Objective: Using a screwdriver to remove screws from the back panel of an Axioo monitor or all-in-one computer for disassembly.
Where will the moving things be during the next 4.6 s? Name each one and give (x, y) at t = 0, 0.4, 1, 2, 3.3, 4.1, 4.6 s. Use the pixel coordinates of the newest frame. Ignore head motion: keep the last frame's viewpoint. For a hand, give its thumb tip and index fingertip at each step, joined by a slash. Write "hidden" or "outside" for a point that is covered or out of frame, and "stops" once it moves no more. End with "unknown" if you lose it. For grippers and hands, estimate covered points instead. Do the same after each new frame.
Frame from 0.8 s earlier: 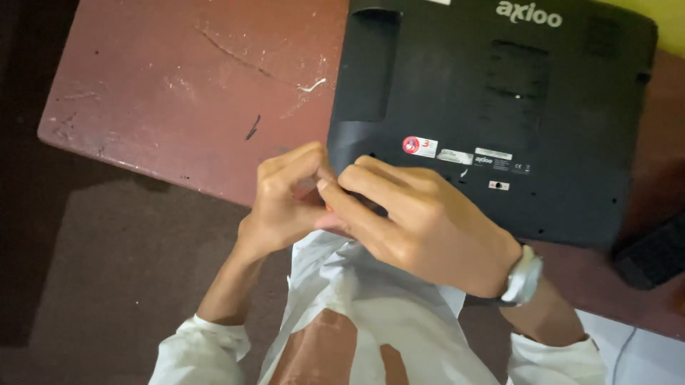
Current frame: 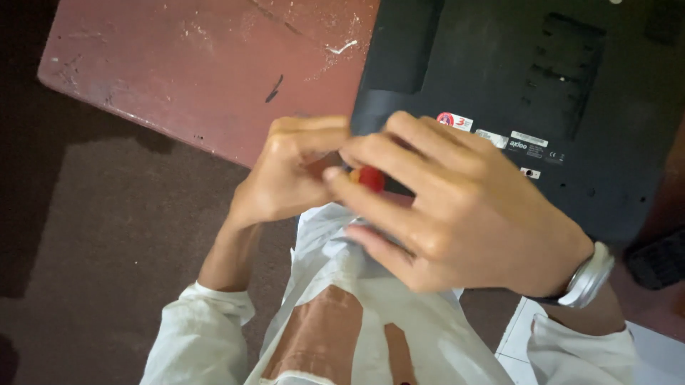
black Axioo all-in-one computer: (541, 81) (541, 81) (541, 81) (541, 81) (541, 81) (541, 81) (554, 88)
yellow screwdriver with red cap: (364, 179) (370, 166) (372, 183) hidden (665, 308) (681, 380) outside
left hand: (379, 178)/(348, 177) (377, 172)/(358, 173) (382, 183)/(381, 153) (390, 191)/(362, 163) (560, 244)/(587, 245) outside (475, 164)/(462, 71)
right hand: (339, 217)/(359, 190) (352, 214)/(363, 176) (366, 188)/(388, 202) (365, 212)/(365, 168) outside outside outside

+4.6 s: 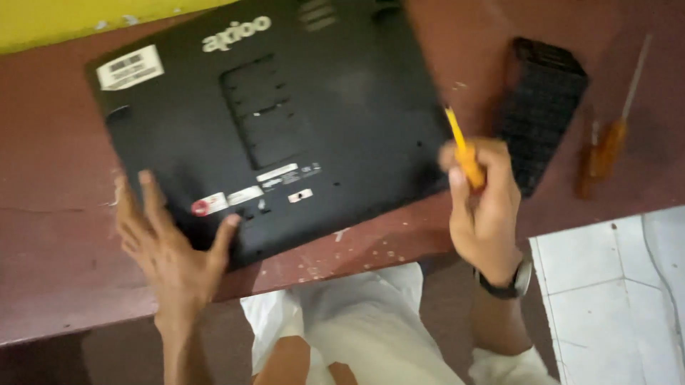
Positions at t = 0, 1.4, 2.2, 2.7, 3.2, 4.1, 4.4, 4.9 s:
black Axioo all-in-one computer: (262, 123) (265, 118) (282, 127) stops
yellow screwdriver with red cap: (466, 155) outside outside outside outside outside outside outside
left hand: (237, 221)/(153, 179) (188, 48)/outside (66, 75)/(63, 46) (82, 88)/(75, 58) (87, 90)/(79, 63) (84, 82)/(71, 50) stops
right hand: (462, 171)/(462, 154) outside outside (2, 33)/outside (1, 37)/outside outside outside outside

